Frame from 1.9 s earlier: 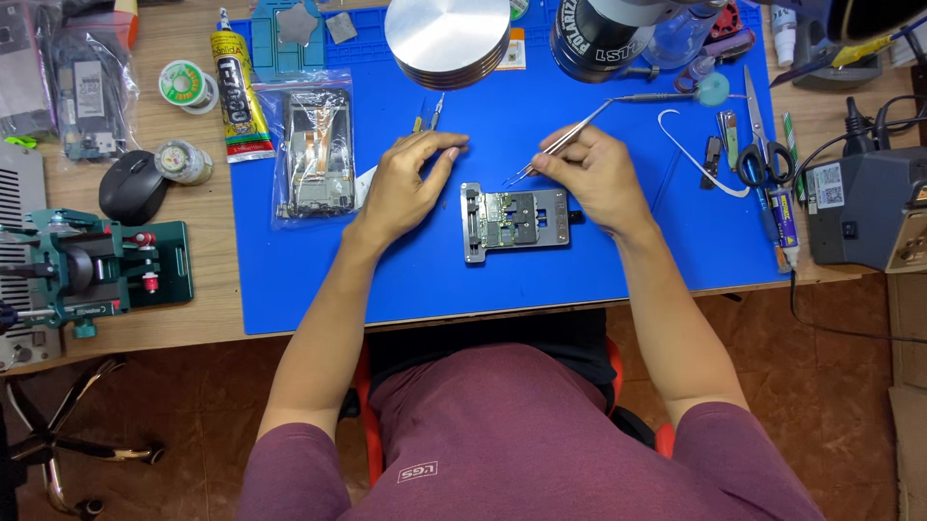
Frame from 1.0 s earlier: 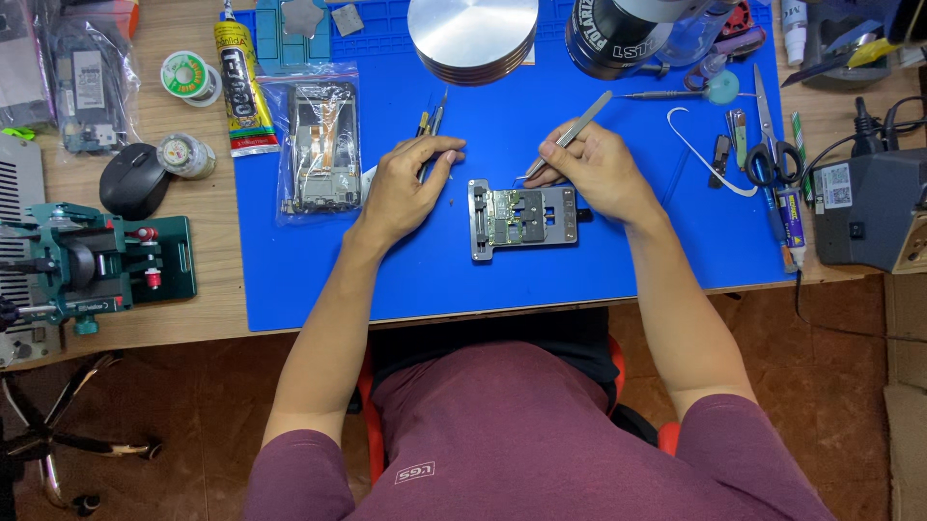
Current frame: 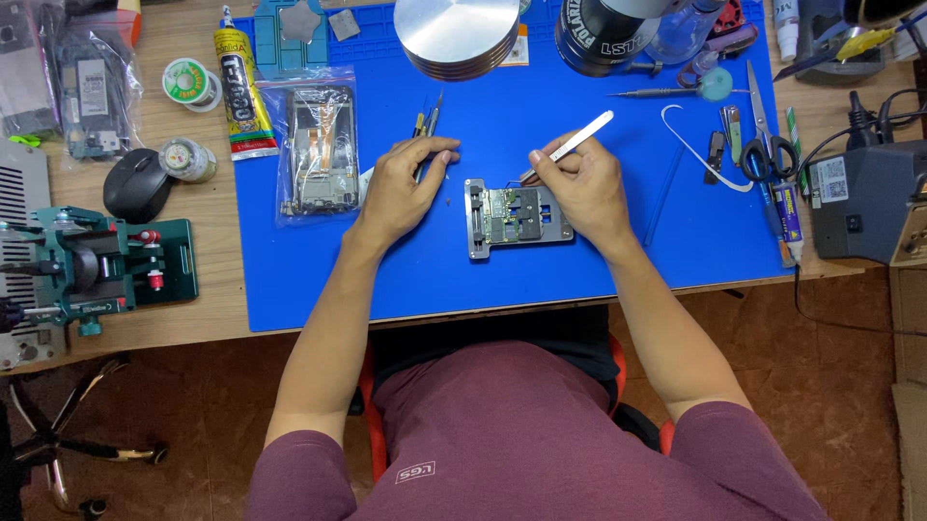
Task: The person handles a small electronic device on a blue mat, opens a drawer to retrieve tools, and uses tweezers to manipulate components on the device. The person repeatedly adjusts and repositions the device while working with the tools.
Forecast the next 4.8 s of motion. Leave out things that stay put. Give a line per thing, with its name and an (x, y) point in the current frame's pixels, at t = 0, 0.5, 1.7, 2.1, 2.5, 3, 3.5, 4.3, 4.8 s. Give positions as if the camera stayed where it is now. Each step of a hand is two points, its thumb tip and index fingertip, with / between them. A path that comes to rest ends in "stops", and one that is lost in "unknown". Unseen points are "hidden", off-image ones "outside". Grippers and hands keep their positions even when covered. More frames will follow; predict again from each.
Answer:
curved metal tweezers: (566, 148) (566, 149) (567, 149) (564, 151) (573, 147) (585, 178) (569, 176) (570, 172) (568, 168)
right hand: (534, 155)/(542, 152) (531, 156)/(540, 152) (535, 152)/(540, 151) (529, 159)/(536, 156) (544, 154)/(545, 149) (549, 183)/(548, 164) (532, 189)/(539, 169) stops

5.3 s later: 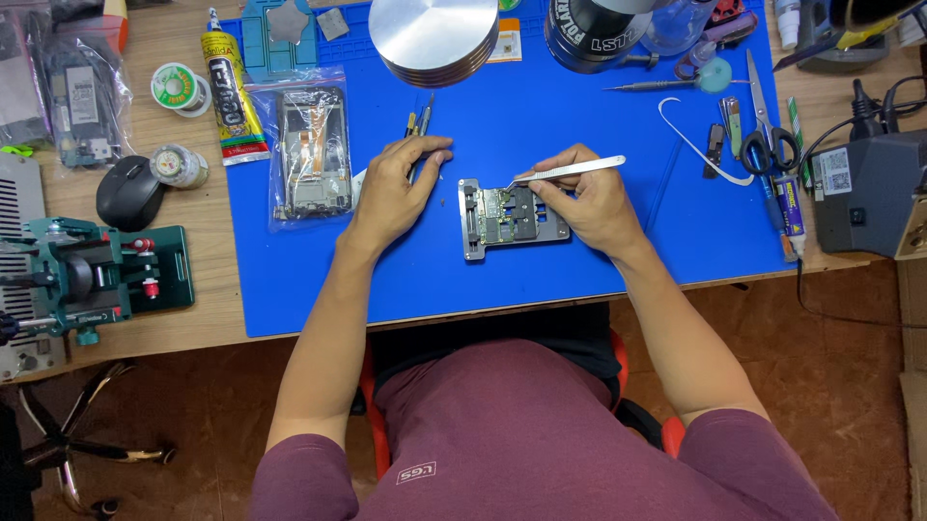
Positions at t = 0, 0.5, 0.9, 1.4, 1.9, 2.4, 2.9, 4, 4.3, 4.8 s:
metal circuit board holder with phone board: (513, 217) (513, 217) (513, 217) (513, 217) (513, 217) (495, 204) (483, 210) (482, 197) stops
curved metal tweezers: (565, 171) (564, 174) (567, 172) (571, 170) (556, 180) (545, 244) (588, 209) (555, 217) (549, 217) (542, 212)
left hand: (438, 151)/(452, 144) (440, 152)/(452, 145) (440, 154)/(452, 146) (438, 154)/(452, 146) (455, 180)/(453, 165) (448, 195)/(433, 178) (505, 247)/(453, 164) (478, 241)/(476, 159) stops
right hand: (532, 186)/(536, 167) (531, 189)/(539, 171) (531, 179)/(527, 167) (537, 176)/(532, 161) (530, 178)/(515, 163) (507, 271)/(518, 217) (574, 253)/(569, 201) (528, 211)/(537, 210) (526, 214)/(531, 213) (524, 211)/(529, 209)

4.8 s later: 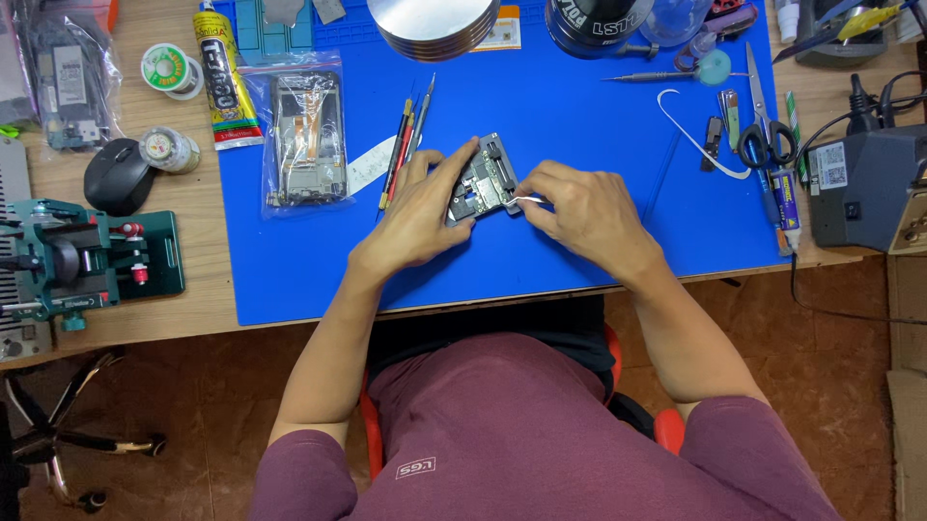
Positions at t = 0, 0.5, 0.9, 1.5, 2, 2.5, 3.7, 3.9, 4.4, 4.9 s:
curved metal tweezers: (539, 201) (538, 204) (541, 211) (541, 212) (541, 215) (546, 214) (573, 204) (571, 205) (569, 197) (569, 193)
left hand: (470, 228)/(473, 144) (469, 229)/(472, 145) (470, 229)/(472, 145) (469, 230)/(471, 146) (470, 230)/(472, 147) (470, 230)/(474, 148) (497, 171)/(485, 176) (481, 152)/(472, 155) (452, 180)/(446, 181) (430, 162)/(428, 160)
right hand: (521, 200)/(526, 198) (523, 202)/(523, 200) (521, 204)/(521, 203) (523, 207)/(523, 205) (518, 207)/(518, 205) (517, 200)/(519, 200) (544, 187)/(545, 185) (542, 189)/(542, 186) (541, 184)/(541, 181) (547, 183)/(542, 169)

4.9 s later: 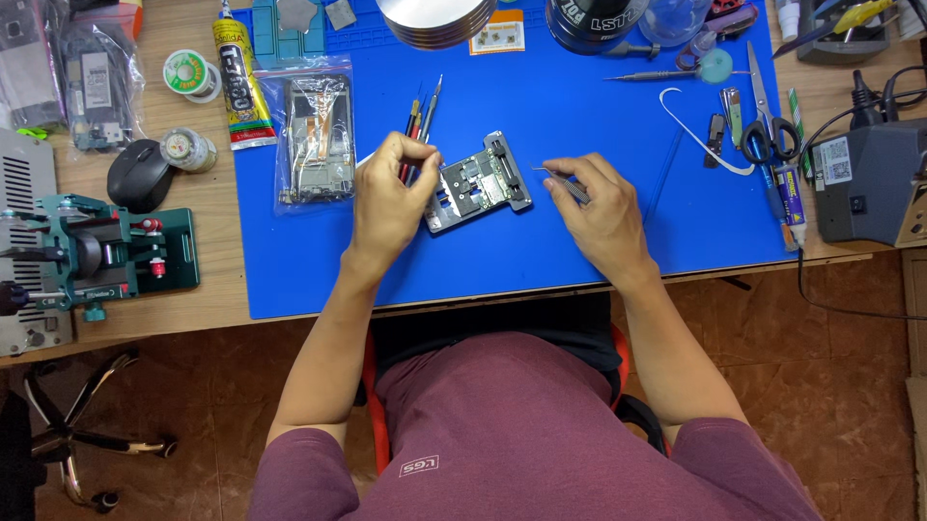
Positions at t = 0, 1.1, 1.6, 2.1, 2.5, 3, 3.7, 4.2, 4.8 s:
curved metal tweezers: (571, 188) (533, 222) (525, 225) (531, 221) (533, 219) (544, 217) (545, 212) (524, 209) (535, 191)
left hand: (436, 159)/(433, 157) (456, 180)/(462, 172) (463, 191)/(467, 182) (478, 204)/(471, 192) (489, 206)/(482, 197) (493, 194)/(482, 195) (472, 171)/(473, 173) (448, 134)/(446, 134) (454, 127)/(449, 119)
right hand: (549, 178)/(545, 165) (513, 218)/(510, 213) (514, 221)/(506, 217) (506, 215)/(499, 211) (506, 214)/(496, 208) (519, 217)/(511, 206) (526, 207)/(518, 198) (515, 208)/(512, 203) (507, 215)/(526, 187)

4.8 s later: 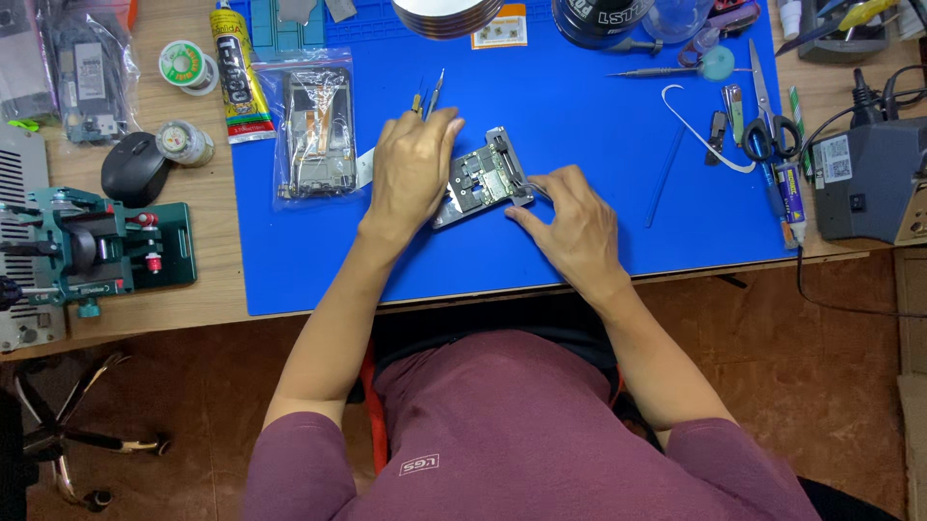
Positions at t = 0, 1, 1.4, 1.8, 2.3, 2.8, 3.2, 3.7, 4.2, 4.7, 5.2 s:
curved metal tweezers: (539, 188) (573, 178) (555, 208) (536, 204) (520, 201) (522, 191) (528, 189) stops
left hand: (458, 122)/(454, 114) (484, 262)/(485, 132) (493, 264)/(481, 132) (498, 266)/(468, 139) (498, 265)/(469, 138) (497, 265)/(466, 139) (498, 265)/(465, 138) (496, 265)/(467, 133) (493, 267)/(464, 134) (491, 266)/(466, 137) (487, 188)/(486, 173)
right hand: (510, 211)/(530, 183) (559, 190)/(555, 166) (537, 200)/(541, 197) (527, 201)/(524, 194) (521, 206)/(518, 197) (524, 191)/(519, 185) (525, 184)/(521, 185) (522, 187)/(519, 186) (519, 188)/(516, 186) (520, 183)/(509, 179) (519, 183)/(508, 178)

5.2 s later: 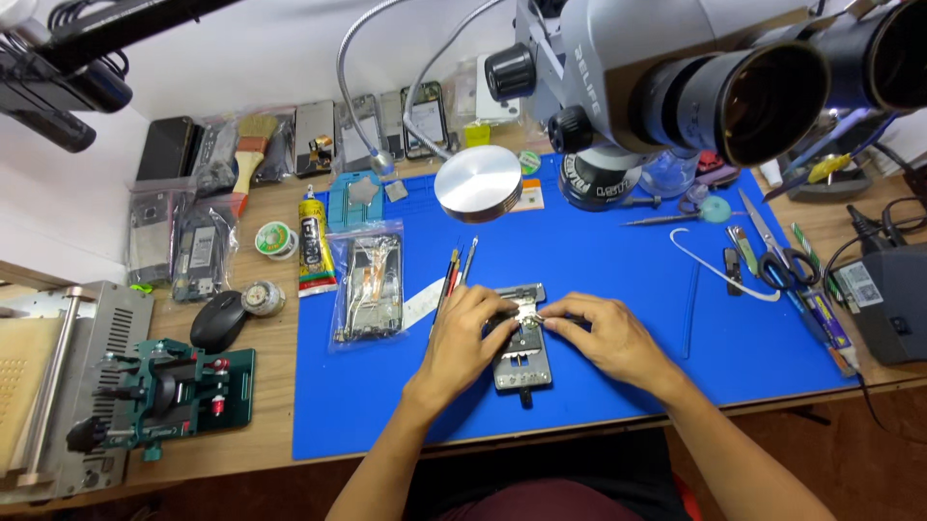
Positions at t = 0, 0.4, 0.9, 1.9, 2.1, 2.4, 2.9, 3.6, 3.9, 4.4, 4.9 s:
curved metal tweezers: (558, 320) (559, 319) (599, 297) (621, 294) (620, 293) (620, 293) (599, 280) (585, 326) (578, 329) (560, 323) (561, 317)
left hand: (519, 326)/(516, 312) (517, 323)/(512, 318) (493, 308)/(489, 307) (460, 259)/(464, 262) (471, 261)/(469, 262) (487, 277)/(488, 264) (483, 269)/(480, 242) (504, 289)/(507, 282) stops
right hand: (547, 321)/(537, 316) (547, 318)/(534, 315) (579, 296)/(570, 291) (573, 300)/(573, 286) (554, 311)/(553, 300) (568, 309)/(563, 304) (594, 296)/(594, 280) (566, 327)/(563, 320) (562, 327)/(557, 326) (562, 322)/(559, 323) (566, 318)/(564, 317)

